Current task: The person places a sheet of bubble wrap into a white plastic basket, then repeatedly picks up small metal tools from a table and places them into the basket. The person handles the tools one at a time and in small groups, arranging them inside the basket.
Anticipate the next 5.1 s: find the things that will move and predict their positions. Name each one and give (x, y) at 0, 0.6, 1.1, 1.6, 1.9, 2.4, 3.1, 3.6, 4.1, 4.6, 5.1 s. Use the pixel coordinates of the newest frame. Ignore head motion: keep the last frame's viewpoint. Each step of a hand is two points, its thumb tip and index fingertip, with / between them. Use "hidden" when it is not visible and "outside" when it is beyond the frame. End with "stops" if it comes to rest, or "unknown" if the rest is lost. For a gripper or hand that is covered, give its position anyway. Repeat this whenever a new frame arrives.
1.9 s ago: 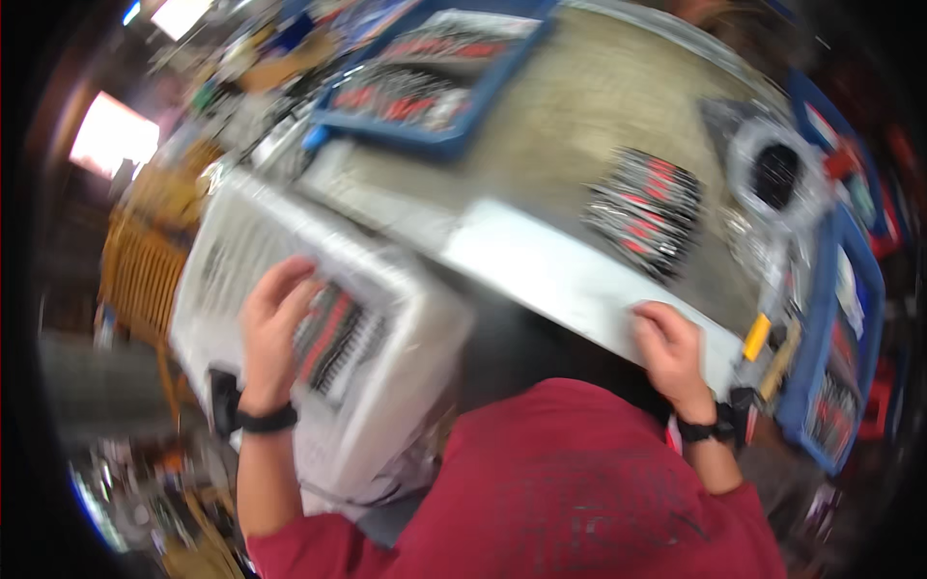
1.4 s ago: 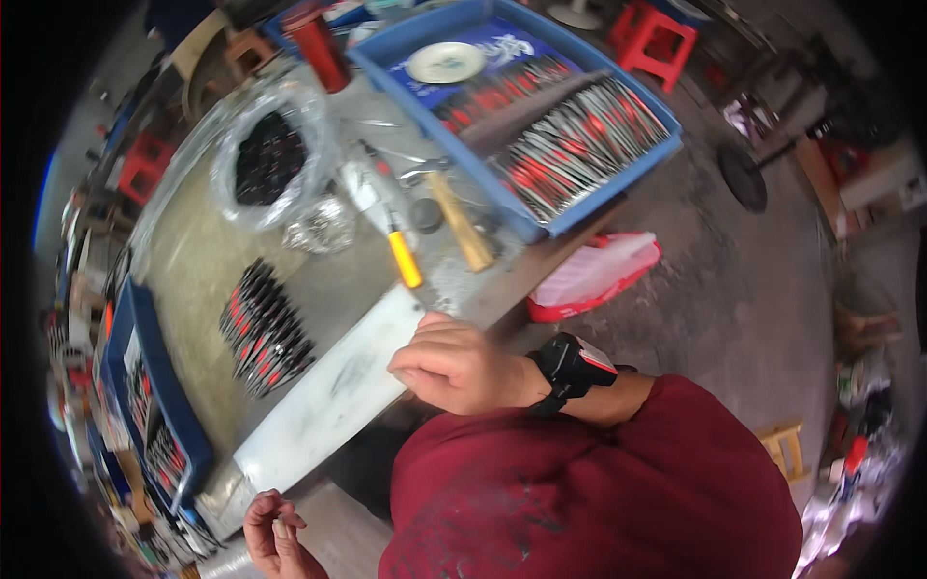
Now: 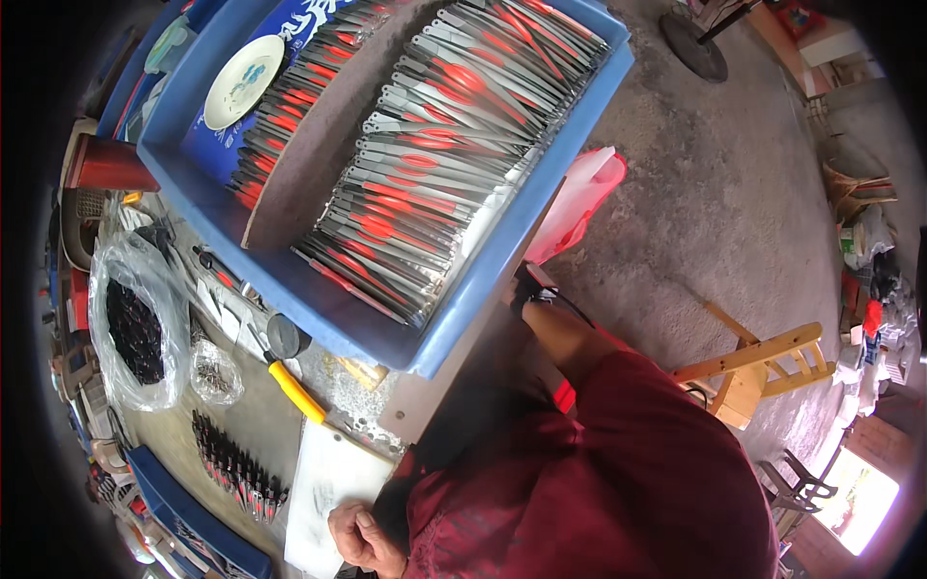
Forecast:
large white foam wrap sheet: (577, 200) (553, 220) (583, 227) (610, 222) (635, 212) (730, 157) (747, 289) (179, 363) (175, 401) (175, 378) (169, 367)
left hand: (357, 515)/(360, 512) (359, 511)/(362, 507) (359, 511)/(363, 507) (360, 513)/(364, 505) (360, 511)/(364, 506) (355, 505)/(358, 500) outside/(355, 578) outside/(213, 562) (240, 555)/(209, 540) (234, 545)/(199, 524) (228, 538)/(194, 520)
right hand: (490, 276)/(493, 260) (537, 274)/(551, 253) (589, 263)/(594, 247) (648, 241)/(647, 226) (701, 221)/(697, 209) (825, 189)/(820, 164) unknown

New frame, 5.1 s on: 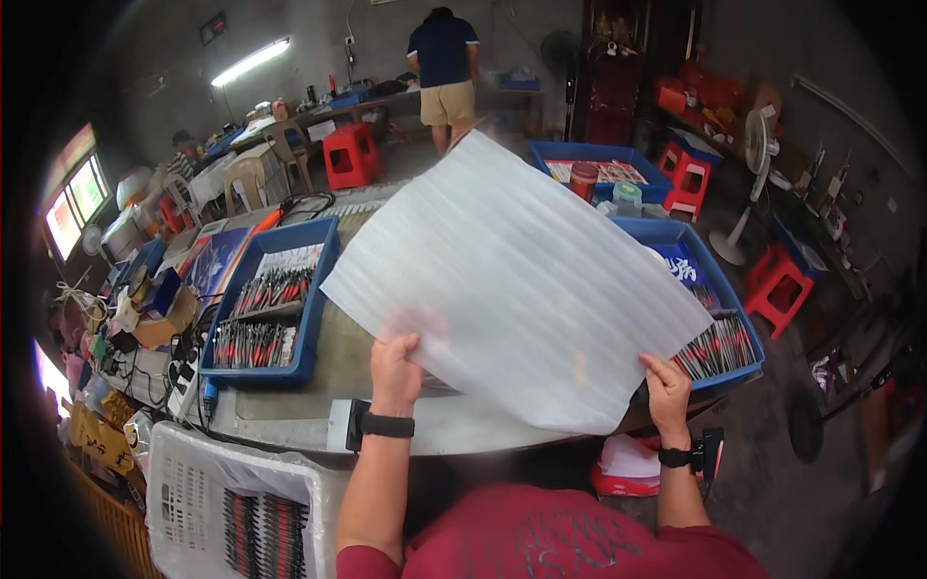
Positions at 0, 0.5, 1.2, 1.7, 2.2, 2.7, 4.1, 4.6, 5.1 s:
large white foam wrap sheet: (510, 282) (517, 273) (492, 252) (557, 313) (554, 356) (560, 373) (543, 364) (453, 344) (383, 340)
left hand: (414, 340)/(411, 305) (428, 323)/(436, 291) (394, 325)/(407, 274) (389, 297)/(406, 250) (443, 207)/(432, 136) (626, 246)/(622, 234) (429, 134)/(430, 117) (211, 122)/(215, 114) (170, 169)/(173, 164)
right hand: (650, 372)/(644, 358) (665, 367)/(661, 356) (665, 155)/(679, 132) (711, 164)/(701, 165) (675, 232)/(669, 225) (660, 245)/(651, 239) (640, 266)/(636, 268) (708, 287)/(703, 286) (759, 295)/(754, 301)

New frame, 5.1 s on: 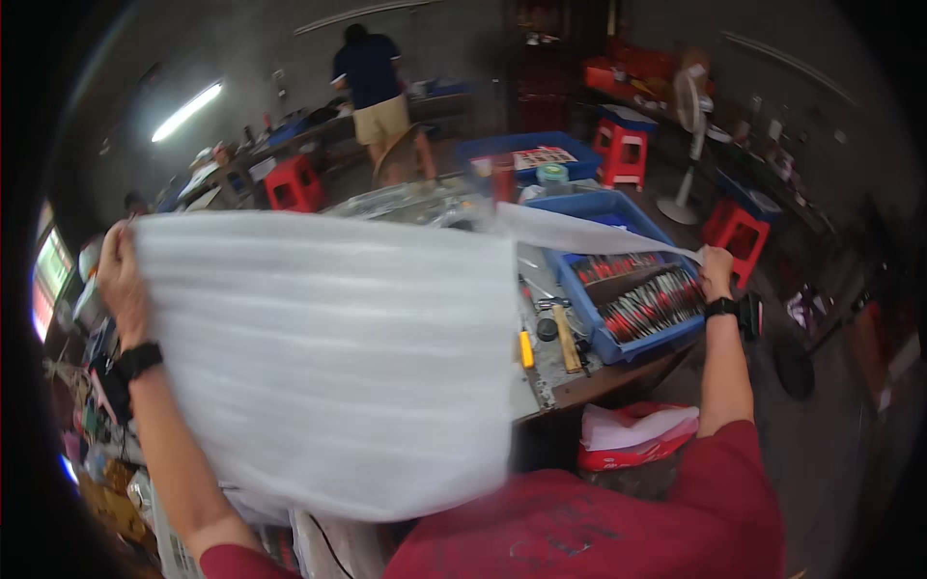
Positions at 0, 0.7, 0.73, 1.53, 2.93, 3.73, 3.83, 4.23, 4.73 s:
large white foam wrap sheet: (333, 355) (121, 387) (122, 386) (144, 374) (249, 445) (356, 430) (336, 434) (323, 398) (269, 368)
narrow white foam strip: (587, 232) (656, 251) (652, 250) (655, 265) (563, 216) (577, 226) stops
left hand: (124, 230)/(126, 225) (119, 255)/(121, 251) (120, 256)/(122, 251) (136, 258)/(135, 254) (133, 299)/(129, 293) (224, 225)/(217, 217) (235, 226)/(228, 217) (168, 297)/(146, 295) (164, 378)/(165, 366)
right hand: (703, 244)/(700, 250) (697, 220)/(701, 217) (692, 218)/(696, 214) (631, 281)/(629, 274) (589, 202)/(586, 192) (378, 316)/(361, 310) (363, 337)/(349, 333) (361, 304)/(352, 304) (343, 301)/(334, 299)

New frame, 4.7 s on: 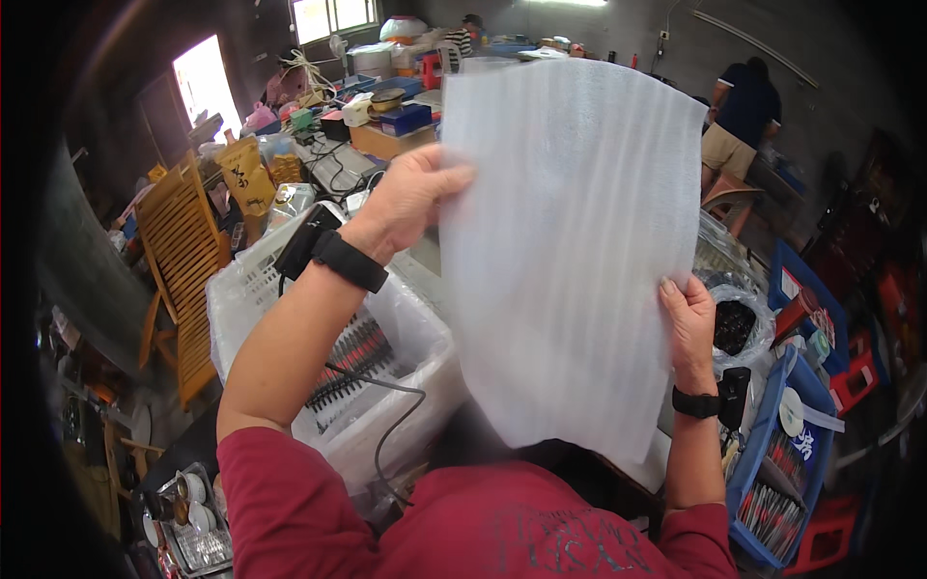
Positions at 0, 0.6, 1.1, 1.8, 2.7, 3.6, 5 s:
large white foam wrap sheet: (568, 261) (382, 262) (358, 312) (349, 362) (352, 386) (362, 378) (357, 372)
left hand: (470, 167)/(477, 160) (266, 171)/(263, 167) (252, 284)/(249, 283) (279, 332)/(275, 332) (293, 353)/(282, 350) (374, 348)/(365, 332) (320, 373)/(317, 379)
right hand: (663, 281)/(657, 271) (588, 299)/(577, 291) (585, 330)/(577, 331) (604, 340)/(598, 342) (590, 337)/(585, 339) (590, 340)/(585, 343) (588, 346)/(583, 345)

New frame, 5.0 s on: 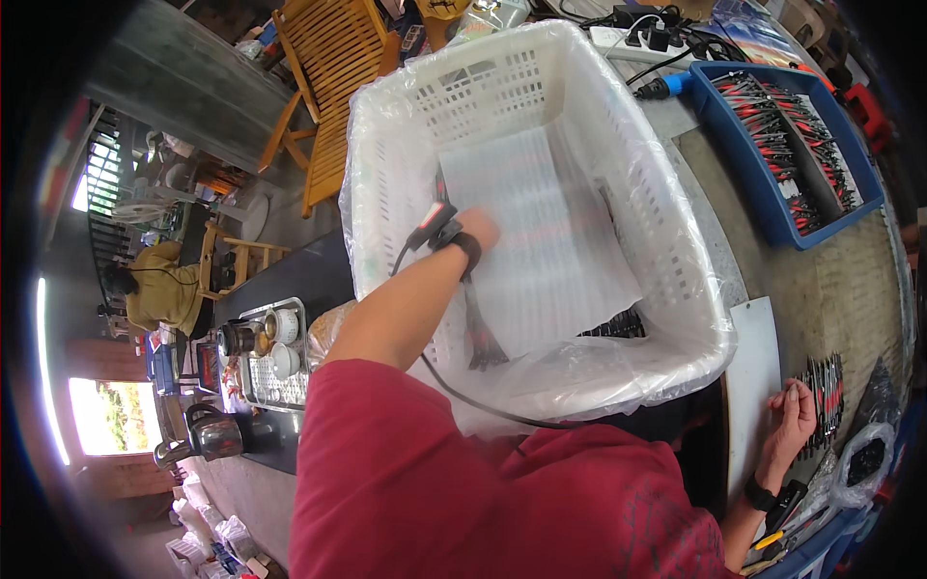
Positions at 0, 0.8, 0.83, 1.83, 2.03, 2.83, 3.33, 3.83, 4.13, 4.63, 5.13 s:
left hand: (488, 229)/(482, 234) (470, 282)/(468, 283) (469, 281)/(468, 282) (475, 275)/(451, 254) (482, 281)/(473, 252) (597, 293)/(583, 245) (580, 245)/(576, 219) (597, 229)/(584, 191) (601, 225)/(594, 195) (603, 220)/(591, 195) (604, 232)/(599, 199)

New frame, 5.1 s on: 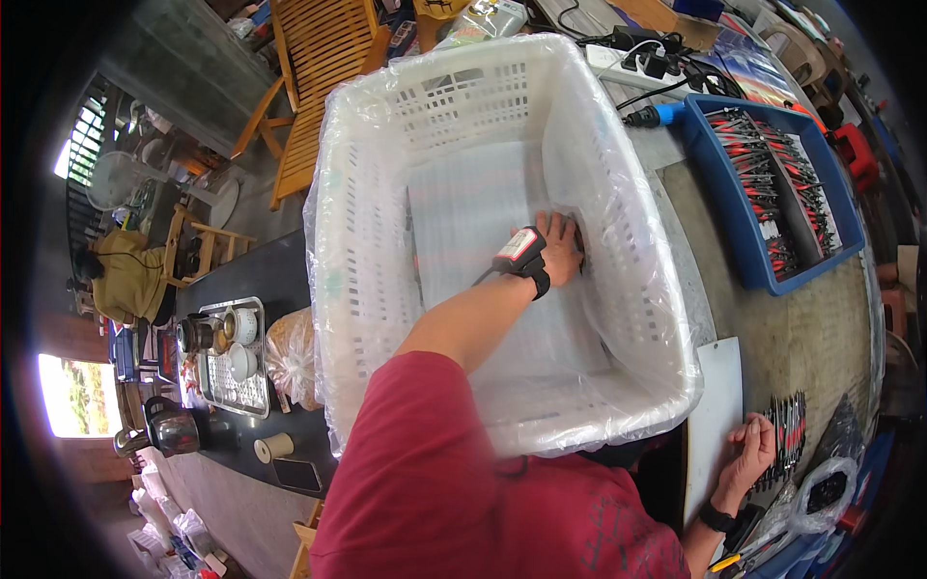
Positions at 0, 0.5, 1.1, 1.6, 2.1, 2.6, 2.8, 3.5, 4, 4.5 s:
left hand: (573, 254)/(572, 221) (549, 295)/(545, 257) (524, 337)/(532, 297) (449, 340)/(450, 334) (458, 338)/(452, 338) (450, 351)/(442, 343) (440, 377)/(441, 355) (451, 380)/(447, 357) (456, 374)/(453, 355) (489, 318)/(485, 296)

